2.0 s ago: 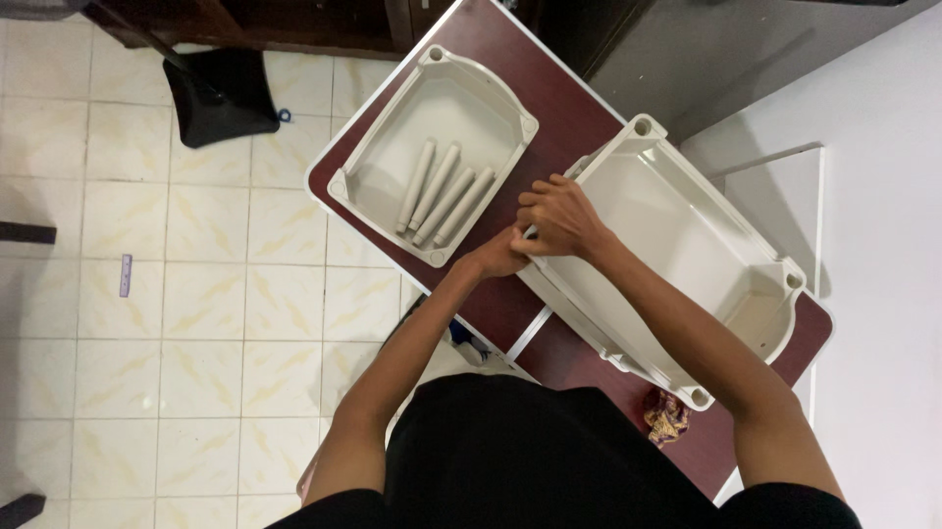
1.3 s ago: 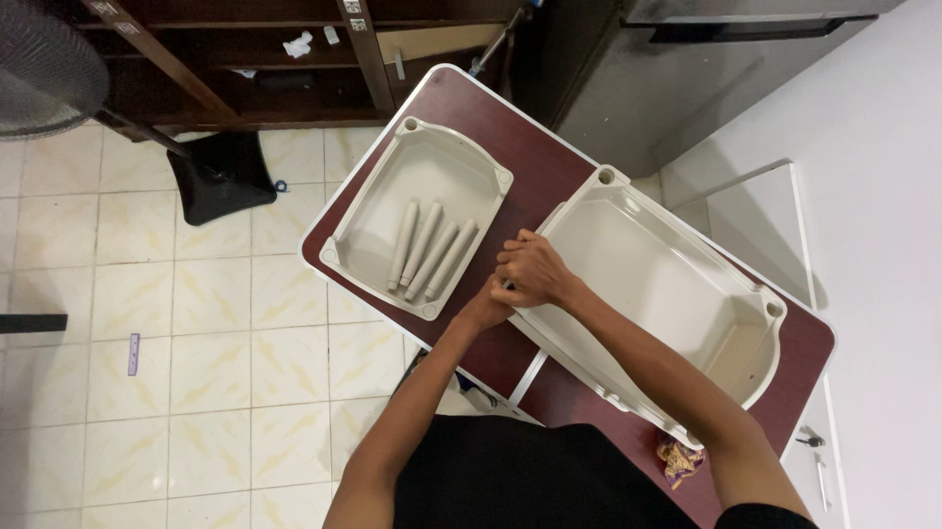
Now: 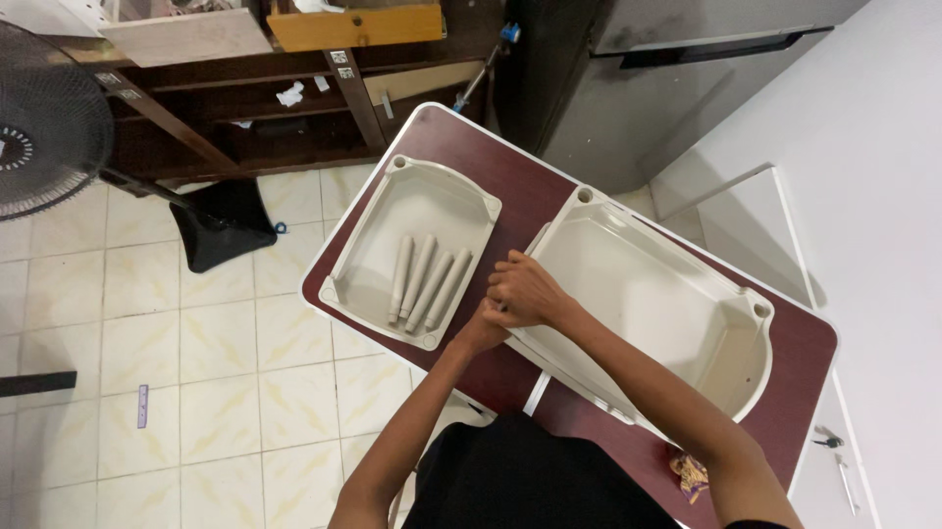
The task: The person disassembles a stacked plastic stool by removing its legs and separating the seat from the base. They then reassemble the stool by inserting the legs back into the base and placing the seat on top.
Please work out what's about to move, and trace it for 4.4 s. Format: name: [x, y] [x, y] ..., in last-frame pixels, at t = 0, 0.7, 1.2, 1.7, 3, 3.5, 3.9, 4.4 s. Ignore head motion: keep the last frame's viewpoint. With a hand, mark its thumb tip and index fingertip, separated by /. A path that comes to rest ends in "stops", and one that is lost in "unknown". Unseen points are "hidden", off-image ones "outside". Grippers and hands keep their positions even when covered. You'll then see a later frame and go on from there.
large beige stacked plastic tray unit: [636, 314] [654, 328] [675, 333] [693, 339] [722, 354] [698, 336] [688, 331] [680, 334]
left hand: [515, 320]/[518, 307] [487, 295]/[514, 273] [609, 205]/[615, 176] [748, 264]/[766, 242] [730, 256]/[738, 234] [588, 223]/[612, 181] [587, 223]/[621, 179] [579, 240]/[589, 192]
right hand: [490, 307]/[504, 304] [599, 248]/[611, 220] [754, 290]/[770, 276] [841, 334]/[841, 325] [846, 416]/[817, 389] [800, 371]/[840, 354] [783, 364]/[821, 342] [788, 356]/[811, 341]

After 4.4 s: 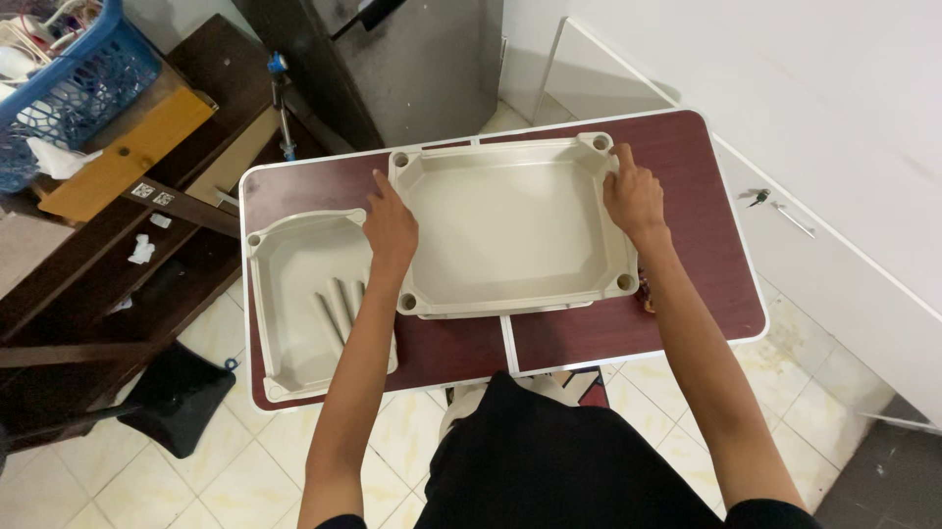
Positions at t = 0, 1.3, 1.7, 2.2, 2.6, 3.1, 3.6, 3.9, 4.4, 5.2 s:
large beige stacked plastic tray unit: [511, 226] [532, 231] [537, 230] [550, 226] [531, 217] [531, 224] [516, 220] [506, 217] [509, 218] [498, 229]
left hand: [399, 211]/[372, 171] [481, 128]/[500, 103] [500, 123]/[514, 94] [471, 168]/[455, 127] [452, 202]/[408, 168] [451, 208]/[408, 173] [437, 181]/[420, 129] [447, 147]/[460, 96] [460, 149]/[480, 100] [405, 256]/[354, 238]
right hand: [611, 176]/[617, 151] [638, 287]/[654, 269] [632, 291]/[655, 277] [627, 183]/[643, 161] [586, 177]/[592, 146] [588, 180]/[595, 153] [590, 206]/[604, 179] [570, 239]/[596, 211] [572, 243]/[602, 219] [548, 127]/[575, 71]

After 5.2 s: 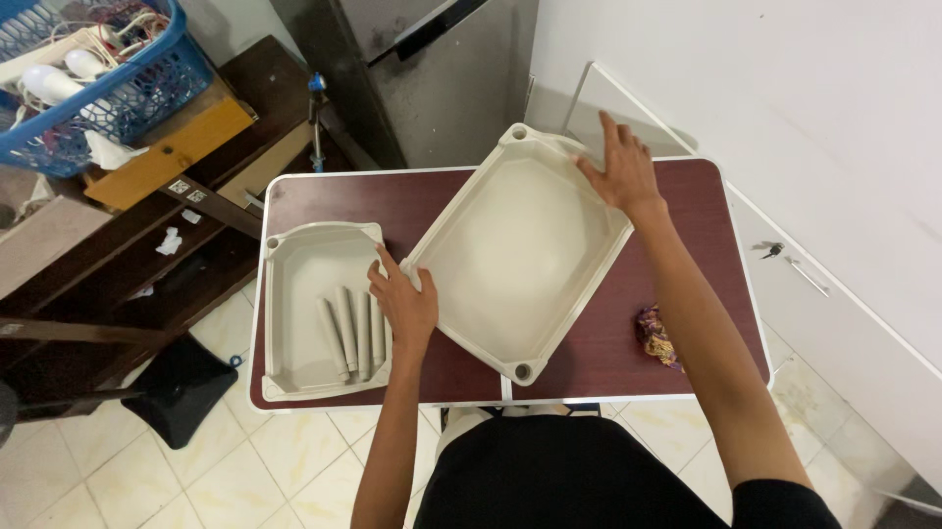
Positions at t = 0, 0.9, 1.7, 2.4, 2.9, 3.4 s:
large beige stacked plastic tray unit: [518, 253] [512, 250] [511, 242] [505, 235] stops
left hand: [423, 269]/[375, 247] [409, 276]/[372, 266] [416, 226]/[368, 193] [401, 190]/[401, 141] [408, 195]/[392, 154] [411, 195]/[396, 151]
right hand: [575, 159]/[606, 108] [565, 158]/[558, 128] [605, 184]/[610, 150] [607, 204]/[621, 172] stops

